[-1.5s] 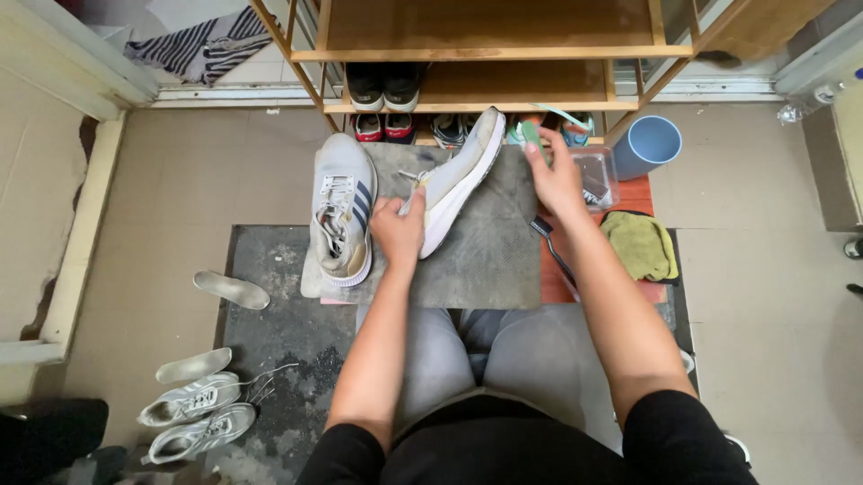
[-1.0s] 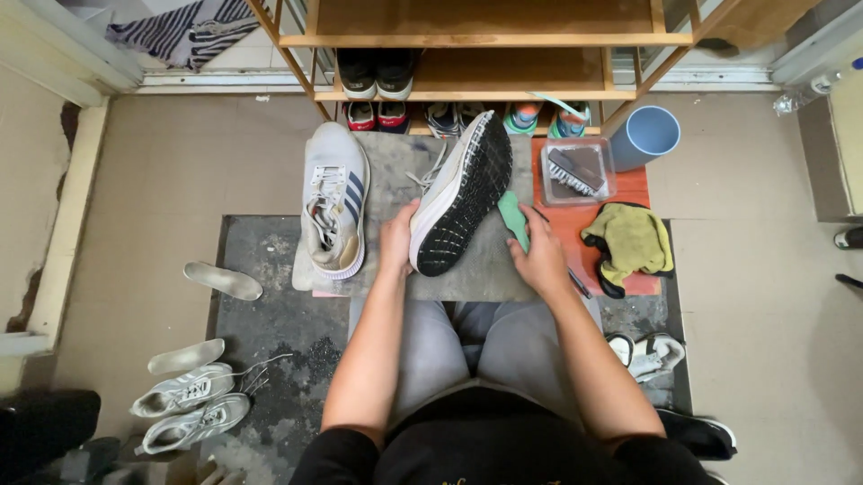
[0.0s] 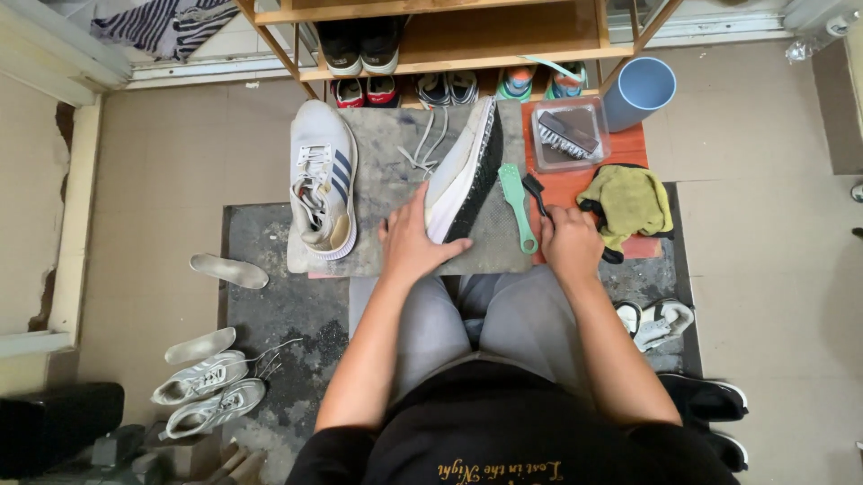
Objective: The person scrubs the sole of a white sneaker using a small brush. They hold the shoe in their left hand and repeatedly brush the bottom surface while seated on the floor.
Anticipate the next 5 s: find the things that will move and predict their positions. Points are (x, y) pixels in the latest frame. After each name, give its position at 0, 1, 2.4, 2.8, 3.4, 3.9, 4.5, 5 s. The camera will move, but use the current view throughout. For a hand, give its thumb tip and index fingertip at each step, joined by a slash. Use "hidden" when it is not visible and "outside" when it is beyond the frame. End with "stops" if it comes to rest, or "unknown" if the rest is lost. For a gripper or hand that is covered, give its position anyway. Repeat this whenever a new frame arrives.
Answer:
white sneaker with black sole: (465, 175) (458, 162) (460, 175) (455, 181) (465, 162) (482, 166) (467, 165) (465, 167)
slim black brush: (543, 209) (548, 149) (548, 141) (550, 147) (529, 107) (489, 91) (393, 95) (394, 109)
left hand: (471, 247)/(423, 183) (452, 256)/(438, 179) (448, 205)/(436, 168) (445, 201)/(425, 164) (453, 189)/(436, 139) (467, 200)/(460, 154) (463, 201)/(441, 155) (477, 176)/(446, 133)
right hand: (544, 222)/(549, 213) (578, 169)/(576, 165) (585, 160)/(586, 156) (582, 166)/(585, 163) (581, 130)/(578, 120) (576, 107)/(559, 102) (504, 115)/(537, 124) (486, 108)/(547, 118)

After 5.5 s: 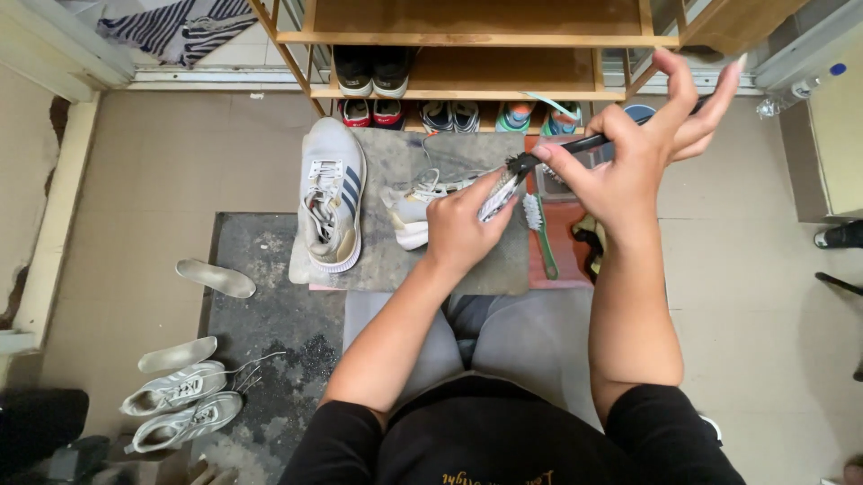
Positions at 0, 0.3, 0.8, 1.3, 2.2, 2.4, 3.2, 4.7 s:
slim black brush: (588, 141) (584, 145) (593, 141) (592, 153) (609, 154) (610, 157) (599, 159) (579, 175)
left hand: (510, 194)/(503, 172) (511, 199)/(504, 169) (520, 197)/(506, 166) (523, 202)/(509, 165) (528, 208)/(513, 160) (527, 207)/(516, 166) (517, 200)/(505, 174) (519, 210)/(517, 175)
right hand: (541, 132)/(593, 150) (528, 149)/(586, 153) (542, 137)/(602, 150) (539, 153)/(590, 160) (562, 146)/(617, 169) (562, 152)/(617, 175) (558, 148)/(599, 170) (511, 181)/(575, 196)

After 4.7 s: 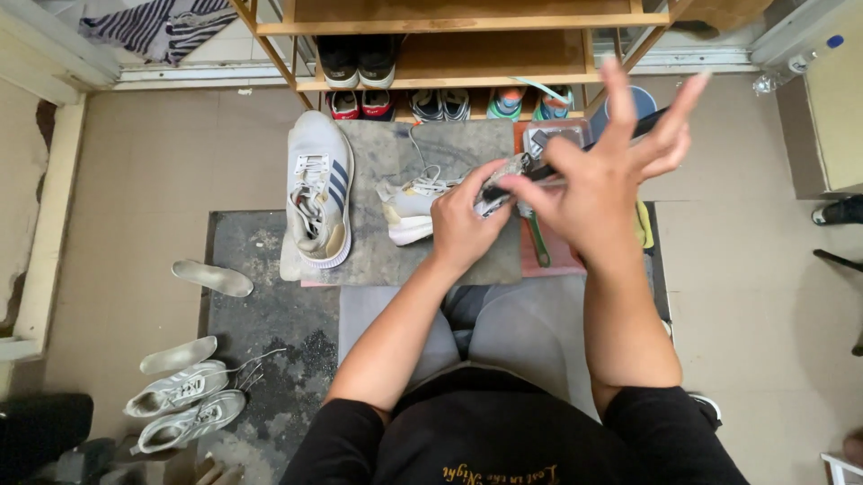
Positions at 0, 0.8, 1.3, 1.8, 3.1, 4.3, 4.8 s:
white sneaker with black sole: (430, 203) (432, 205) (434, 202) (434, 204) (474, 168) stops
slim black brush: (564, 162) (558, 171) (561, 175) (556, 179) (527, 171) (521, 172) (557, 144)
left hand: (508, 199)/(504, 163) (507, 208)/(500, 155) (515, 206)/(487, 147) (513, 208)/(469, 137) (482, 183)/(468, 145) (476, 184)/(457, 149) (471, 178)/(448, 144)
right hand: (495, 170)/(561, 183) (495, 177)/(556, 183) (503, 173)/(570, 185) (502, 177)/(560, 189) (468, 175)/(525, 179) (469, 181)/(526, 175) (507, 135)/(554, 150)

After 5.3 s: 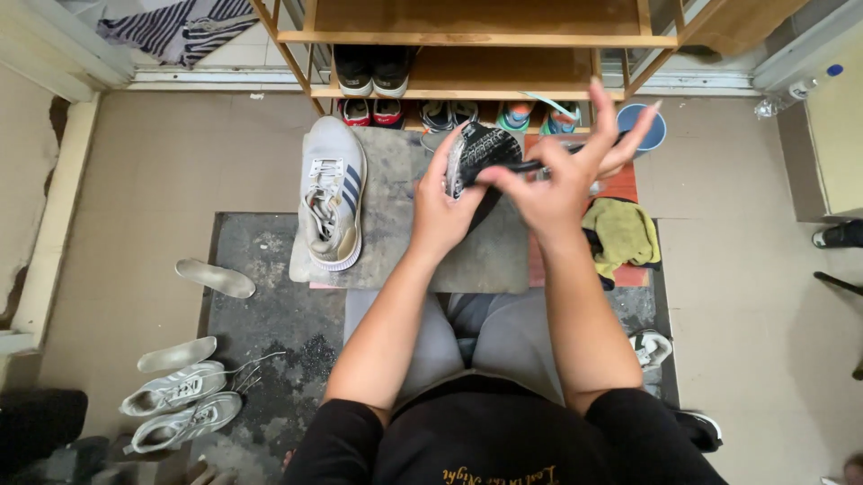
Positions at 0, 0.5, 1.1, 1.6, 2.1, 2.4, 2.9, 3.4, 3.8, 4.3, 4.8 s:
slim black brush: (537, 164) (563, 139) (562, 137) (540, 149) (537, 163) (530, 173) (598, 167) (572, 183) (585, 184) (582, 189) (579, 193)
left hand: (486, 181)/(464, 128) (489, 172)/(459, 125) (485, 171)/(451, 126) (486, 170)/(452, 125) (496, 179)/(470, 124) (500, 179)/(473, 122) (491, 173)/(457, 121) (504, 179)/(476, 130) (497, 174)/(469, 129) (498, 184)/(476, 144) (486, 179)/(464, 145)
right hand: (480, 172)/(529, 167) (516, 126)/(558, 147) (516, 128)/(551, 144) (489, 147)/(542, 162) (480, 164)/(533, 162) (480, 173)/(529, 173) (594, 177)/(610, 175) (575, 199)/(583, 188) (589, 189)/(585, 180) (582, 199)/(583, 194) (578, 199)/(579, 197)

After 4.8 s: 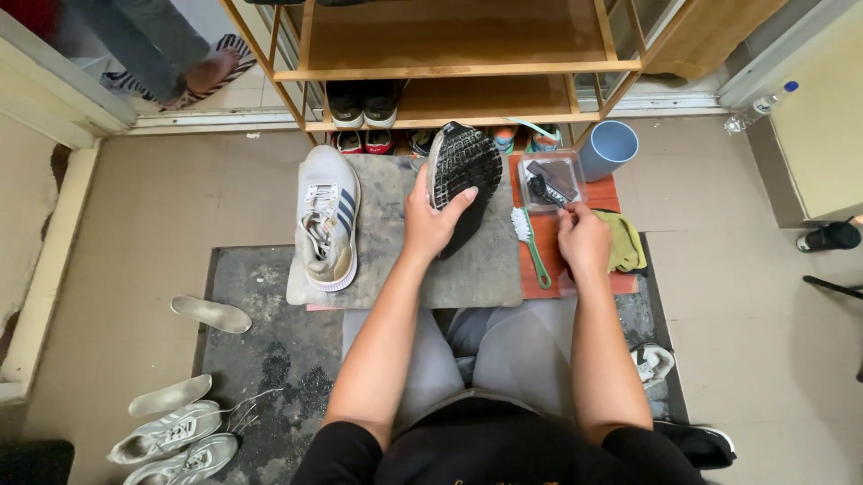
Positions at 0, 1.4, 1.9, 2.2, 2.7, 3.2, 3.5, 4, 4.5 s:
white sneaker with black sole: (464, 179) (443, 184) (450, 184) (459, 189) (468, 194) stops
slim black brush: (564, 206) (507, 173) (508, 171) (517, 166) (547, 160) (527, 177) (528, 178) (532, 178) (542, 169)
left hand: (473, 192)/(451, 163) (454, 193)/(428, 152) (461, 196)/(435, 154) (470, 201)/(446, 161) (473, 208)/(447, 171) (485, 211)/(462, 171) (483, 210)/(460, 170) (487, 209)/(465, 169) (479, 208)/(451, 164)
right hand: (563, 212)/(565, 210) (510, 174)/(510, 168) (473, 166)/(508, 173) (476, 161)/(516, 170) (515, 148)/(553, 160) (480, 178)/(527, 180) (491, 176)/(526, 182) (492, 174)/(526, 179) (507, 157)/(553, 171)

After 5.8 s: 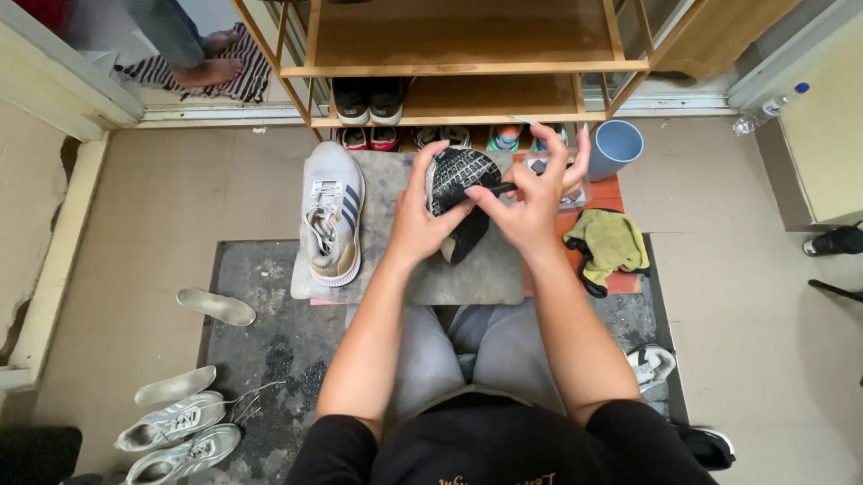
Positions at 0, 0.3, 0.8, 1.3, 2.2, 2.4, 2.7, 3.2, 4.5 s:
white sneaker with black sole: (462, 189) (473, 191) (482, 195) (489, 199) (487, 194) (480, 191) (478, 190) (483, 190) (474, 184)
slim black brush: (507, 187) (510, 188) (545, 170) (563, 161) (553, 174) (560, 172) (566, 175) (540, 185) (514, 192)
left hand: (474, 204)/(445, 139) (487, 208)/(463, 140) (490, 205)/(468, 138) (495, 210)/(477, 143) (495, 209)/(476, 140) (489, 205)/(467, 136) (488, 202)/(464, 133) (492, 205)/(470, 132) (484, 206)/(451, 123)
right hand: (465, 182)/(507, 190) (470, 185)/(516, 191) (507, 159)/(549, 176) (534, 150)/(574, 170) (521, 166)/(562, 183) (531, 160)/(571, 179) (535, 164)/(575, 180) (500, 181)/(546, 185) (472, 195)/(513, 189)

